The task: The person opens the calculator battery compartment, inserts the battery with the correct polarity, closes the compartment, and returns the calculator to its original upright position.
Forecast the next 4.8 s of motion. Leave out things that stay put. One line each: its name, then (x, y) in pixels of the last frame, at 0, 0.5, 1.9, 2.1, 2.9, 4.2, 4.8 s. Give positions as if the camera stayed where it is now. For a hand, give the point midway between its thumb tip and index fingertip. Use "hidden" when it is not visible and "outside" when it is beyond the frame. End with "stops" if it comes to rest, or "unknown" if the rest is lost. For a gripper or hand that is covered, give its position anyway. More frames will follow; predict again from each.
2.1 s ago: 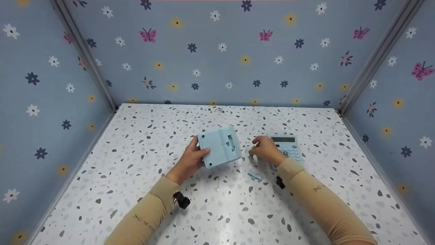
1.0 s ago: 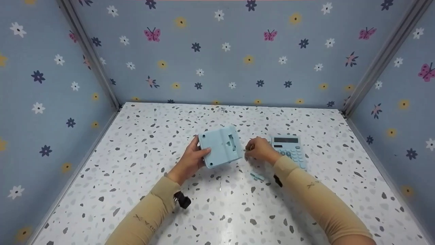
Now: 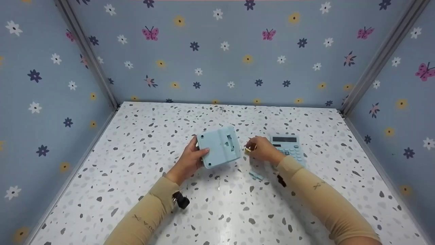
light blue calculator: (219, 147) (219, 148) (223, 147) (224, 147) (227, 147) (230, 148) (231, 149)
green and gold battery: (248, 148) (251, 146) (256, 139) (257, 139) (258, 139) (253, 140) (247, 143)
left hand: (202, 137) (203, 137) (206, 136) (207, 136) (211, 137) stops
right hand: (242, 148) (245, 146) (250, 138) (251, 138) (252, 137) (246, 137) (242, 139)

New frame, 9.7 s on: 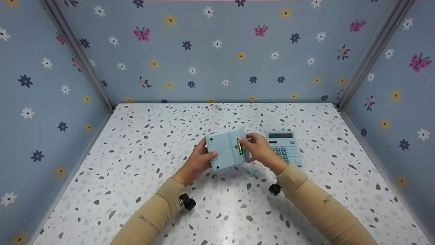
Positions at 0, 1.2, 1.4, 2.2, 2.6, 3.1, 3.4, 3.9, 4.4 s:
right hand: (236, 135) (238, 136) (238, 136) (245, 138) (247, 140) (249, 144) (249, 147) (249, 153) (249, 161)

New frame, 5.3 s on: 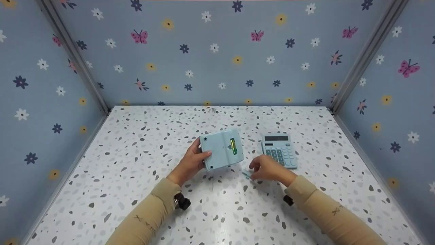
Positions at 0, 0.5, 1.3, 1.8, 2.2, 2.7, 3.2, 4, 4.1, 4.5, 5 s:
small light blue battery cover: (249, 175) (248, 176) (247, 176) (247, 178) (247, 178) (245, 177) (245, 177) (249, 167) (250, 166) (253, 159) (254, 153)
right hand: (245, 171) (245, 172) (245, 175) (245, 176) (244, 176) (240, 177) (241, 178) (245, 166) (245, 163) (246, 156) (247, 150)

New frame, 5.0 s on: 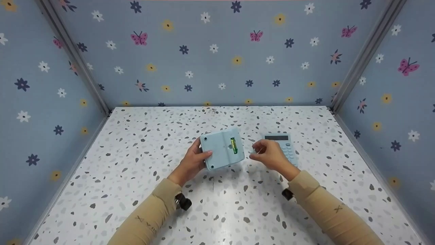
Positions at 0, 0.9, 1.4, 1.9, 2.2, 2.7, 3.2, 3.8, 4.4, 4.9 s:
small light blue battery cover: (254, 152) (252, 146) (250, 146) (246, 146) (243, 146) stops
right hand: (247, 150) (246, 145) (244, 144) (240, 144) (238, 144) (235, 144) stops

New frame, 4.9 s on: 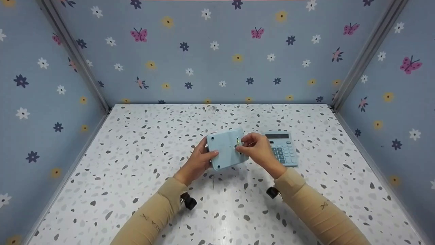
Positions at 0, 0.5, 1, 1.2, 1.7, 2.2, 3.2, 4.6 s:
light blue calculator: (227, 149) (228, 149) (227, 149) (227, 149) (228, 150) (229, 150) (230, 150) (238, 147)
left hand: (214, 139) (214, 140) (214, 140) (214, 139) (214, 139) (214, 140) (218, 141) (229, 154)
right hand: (234, 143) (235, 144) (236, 141) (237, 138) (238, 137) (237, 138) (239, 136) (245, 132)

